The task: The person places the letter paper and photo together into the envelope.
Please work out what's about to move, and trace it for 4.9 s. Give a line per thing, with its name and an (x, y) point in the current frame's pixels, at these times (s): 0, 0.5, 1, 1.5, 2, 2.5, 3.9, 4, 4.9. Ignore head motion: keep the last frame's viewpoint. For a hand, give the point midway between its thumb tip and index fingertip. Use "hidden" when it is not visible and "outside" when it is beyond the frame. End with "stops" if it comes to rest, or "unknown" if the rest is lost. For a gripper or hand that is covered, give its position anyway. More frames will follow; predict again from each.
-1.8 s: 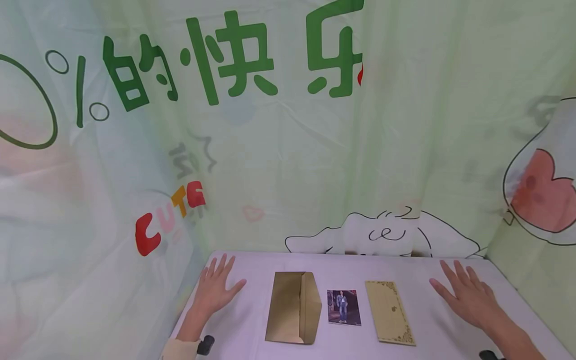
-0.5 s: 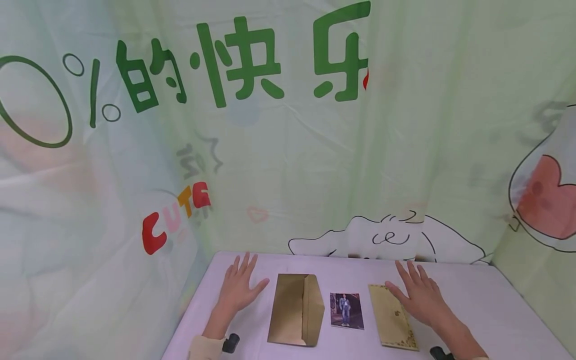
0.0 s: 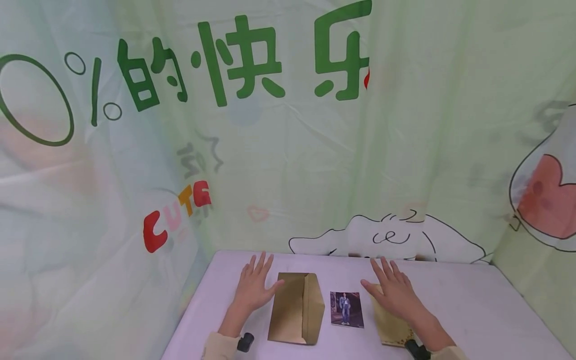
left hand: (291, 268) (301, 269) (310, 270) (317, 286) (320, 298) (319, 301) (314, 310) stops
right hand: (380, 271) (360, 271) (342, 274) (326, 293) (322, 302) (322, 305) (338, 299) (342, 299) (369, 299)

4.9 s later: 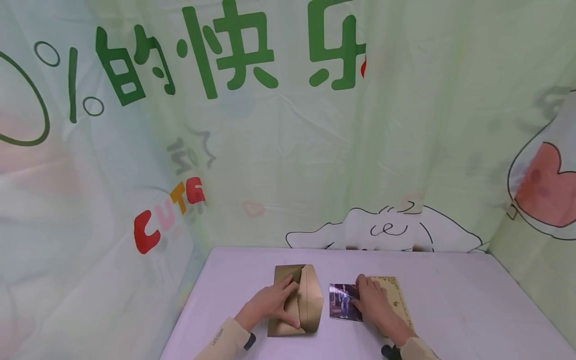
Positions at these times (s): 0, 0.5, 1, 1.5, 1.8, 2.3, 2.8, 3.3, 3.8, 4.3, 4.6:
photo of a person: (346, 302) (348, 299) (334, 294) (323, 298) (318, 300) (309, 301) (303, 302) (300, 304) hidden hidden hidden
right hand: (367, 292) (374, 281) (359, 276) (346, 278) (341, 279) (332, 282) (323, 283) (315, 285) (312, 287) (317, 286) (327, 285)

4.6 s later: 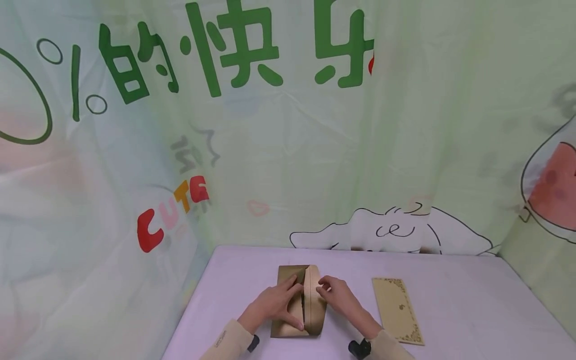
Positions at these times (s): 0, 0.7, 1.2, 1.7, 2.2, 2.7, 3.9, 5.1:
tan letter paper with ornate border: (398, 310) (398, 310) (398, 310) (398, 310) (398, 311) (399, 311) (382, 307) (349, 303)
right hand: (331, 286) (376, 289) (410, 293) (412, 296) (419, 299) (426, 299) (408, 295) (373, 290)

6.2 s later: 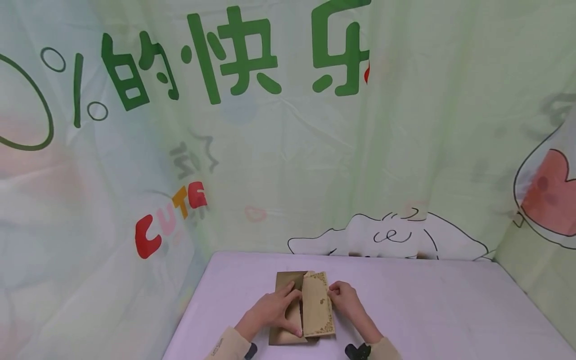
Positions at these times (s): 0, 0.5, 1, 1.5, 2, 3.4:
tan letter paper with ornate border: (317, 304) (317, 304) (315, 306) (308, 305) (304, 306) hidden
right hand: (343, 291) (343, 290) (339, 292) (331, 292) (322, 293) (333, 297)

